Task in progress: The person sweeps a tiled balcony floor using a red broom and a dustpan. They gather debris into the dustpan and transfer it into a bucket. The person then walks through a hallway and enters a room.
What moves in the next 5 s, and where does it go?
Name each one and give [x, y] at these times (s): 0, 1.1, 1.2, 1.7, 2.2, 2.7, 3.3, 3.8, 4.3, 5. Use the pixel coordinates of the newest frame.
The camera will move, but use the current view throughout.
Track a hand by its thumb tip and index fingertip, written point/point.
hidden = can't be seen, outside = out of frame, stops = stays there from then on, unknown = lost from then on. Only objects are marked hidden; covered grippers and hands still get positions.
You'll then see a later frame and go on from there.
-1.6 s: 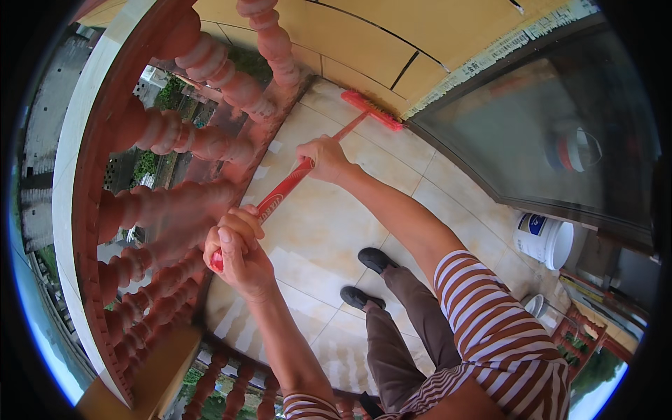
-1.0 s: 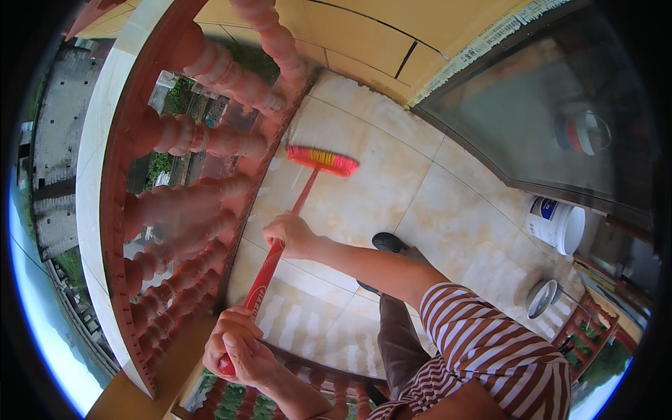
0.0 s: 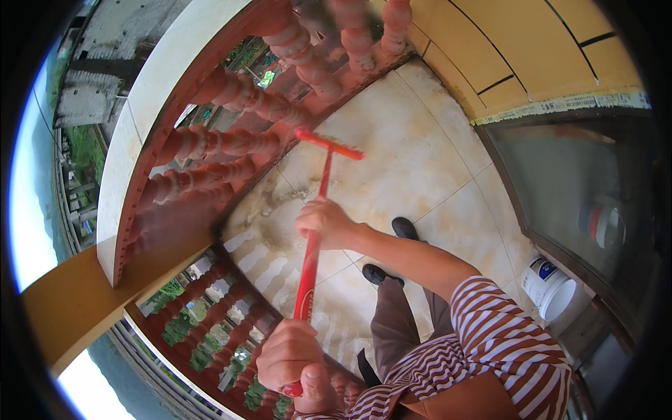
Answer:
red long-handled broom: [323, 189] [258, 253] [245, 264] [184, 285] [197, 313] [184, 301] [181, 282] [184, 283] [194, 279] [195, 325]
left hand: [320, 346]/[317, 349] [249, 334]/[247, 345] [235, 337]/[235, 349] [191, 339]/[195, 346] [199, 364]/[206, 373] [189, 349]/[193, 358] [178, 336]/[184, 344] [183, 338]/[190, 346] [191, 335]/[197, 344] [195, 369]/[202, 377]
right hand: [313, 230]/[316, 227] [283, 259]/[281, 259] [273, 273]/[271, 273] [215, 295]/[213, 294] [235, 311]/[231, 309] [220, 302]/[215, 300] [219, 283]/[214, 281] [220, 285]/[214, 286] [231, 282]/[226, 281] [232, 324]/[226, 322]

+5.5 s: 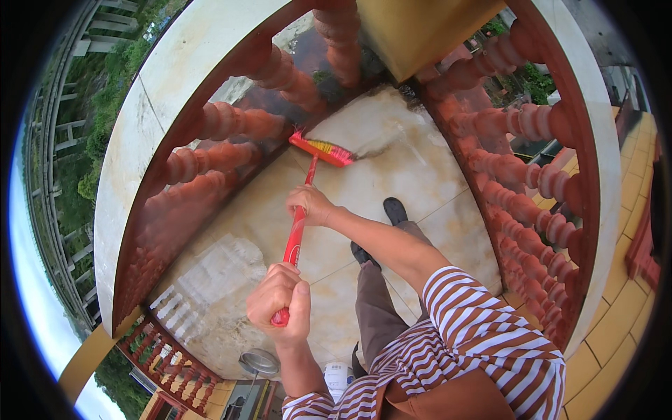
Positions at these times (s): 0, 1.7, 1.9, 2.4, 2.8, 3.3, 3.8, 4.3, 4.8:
red long-handled broom: [310, 178] [292, 238] [335, 218] [355, 164] [367, 157] [325, 189] [442, 212] [358, 288] [505, 337]
left hand: [305, 283]/[292, 306] [252, 327]/[241, 335] [326, 365]/[301, 359] [318, 284]/[296, 299] [365, 271]/[342, 289] [313, 282]/[301, 303] [398, 296]/[381, 306] [376, 378]/[360, 385] [489, 365]/[484, 363]
right hand: [296, 217]/[300, 212] [278, 250]/[279, 247] [311, 235]/[314, 232] [329, 193]/[330, 190] [347, 187]/[350, 185] [301, 213]/[303, 212] [408, 218]/[412, 219] [317, 277]/[322, 279] [476, 322]/[480, 323]

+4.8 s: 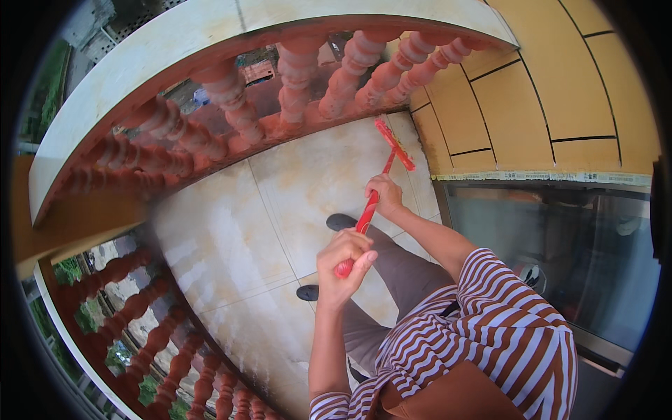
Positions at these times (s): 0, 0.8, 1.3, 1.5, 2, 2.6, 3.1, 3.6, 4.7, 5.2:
red long-handled broom: [386, 169] [384, 122] [218, 212] [170, 252] [124, 270] [145, 352] [199, 386] [217, 340] [296, 415] [266, 401]
left hand: [374, 251]/[358, 263] [424, 177]/[396, 197] [191, 295]/[191, 315] [179, 338]/[181, 357] [119, 330]/[122, 346] [148, 392]/[158, 405] [169, 381]/[169, 385] [270, 364]/[272, 363] [358, 345]/[358, 340] [343, 360]/[342, 357]
right hand: [372, 198]/[370, 195] [369, 168]/[374, 164] [223, 244]/[224, 243] [197, 273]/[197, 271] [160, 283]/[157, 282] [181, 345]/[178, 344] [179, 367]/[186, 359] [187, 306]/[189, 306] [288, 408]/[287, 406] [242, 395]/[242, 393]

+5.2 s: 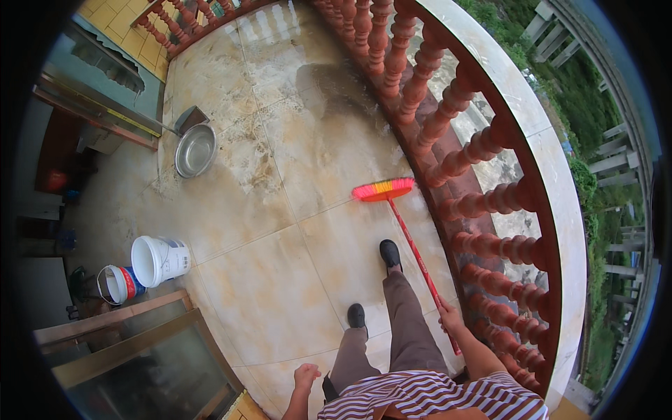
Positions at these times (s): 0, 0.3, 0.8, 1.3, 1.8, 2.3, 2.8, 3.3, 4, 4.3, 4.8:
red long-handled broom: [416, 255] [378, 119] [403, 221] [325, 220] [312, 303] [275, 254] [229, 151] [236, 169] [305, 74] [330, 129] [309, 39]
left hand: [315, 365]/[316, 367] [319, 358]/[322, 360] [349, 332]/[352, 334] [350, 313]/[345, 310] [334, 381]/[325, 372] [283, 351]/[280, 341] [233, 204]/[234, 202] [219, 230]/[220, 222] [212, 172]/[216, 177] [213, 173]/[217, 179] [205, 169]/[207, 174]
right hand: [440, 308]/[440, 297] [390, 140]/[384, 129] [448, 270]/[440, 255] [335, 300]/[337, 302] [318, 344]/[323, 350] [274, 308]/[280, 312] [236, 177]/[237, 188] [236, 214]/[235, 217] [320, 92]/[324, 94] [350, 158]/[356, 159] [324, 55]/[325, 58]

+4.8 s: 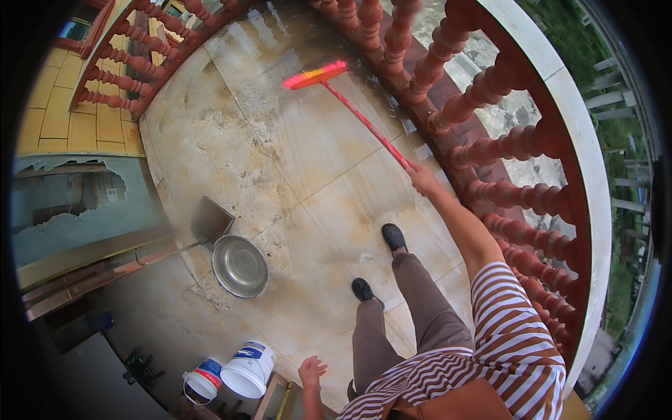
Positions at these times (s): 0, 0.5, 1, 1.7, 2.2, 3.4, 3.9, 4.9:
red long-handled broom: [369, 125] [449, 203] [371, 125] [322, 230] [301, 325] [231, 199] [285, 157] [286, 157]
left hand: [316, 359]/[317, 357] [350, 333]/[351, 330] [341, 345]/[342, 342] [348, 372]/[343, 367] [337, 312]/[317, 307] [266, 193]/[249, 183] [284, 269]/[292, 271] [293, 271]/[296, 271]
right hand: [407, 167]/[404, 163] [495, 258]/[493, 252] [432, 192]/[429, 175] [348, 260]/[347, 243] [317, 318]/[315, 325] [231, 181]/[232, 192] [297, 138]/[306, 138] [293, 143]/[305, 144]

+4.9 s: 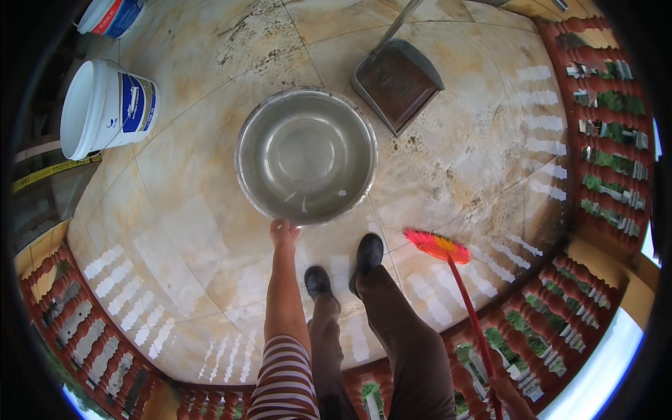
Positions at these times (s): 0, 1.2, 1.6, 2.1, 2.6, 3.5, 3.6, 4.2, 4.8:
red long-handled broom: [474, 318] [246, 92] [354, 137] [423, 129] [314, 61] [490, 95] [478, 93] [577, 187] [542, 126]
round metal basin: [306, 156] [279, 212] stops
dark dustpan with long metal handle: [397, 85] [397, 85] [397, 85] [409, 102] [367, 6] [178, 131] [182, 133] [236, 92] [299, 44]
left hand: [285, 217]/[283, 218] [263, 335]/[259, 328] [275, 312]/[254, 291] [496, 16]/[491, 5] unknown
right hand: [492, 375]/[486, 388] [298, 122]/[286, 101] [435, 196]/[416, 170] [486, 196]/[466, 161] [405, 129]/[377, 100] [556, 157]/[534, 132] [545, 153]/[520, 127] [591, 220]/[580, 202] [550, 151]/[539, 129]

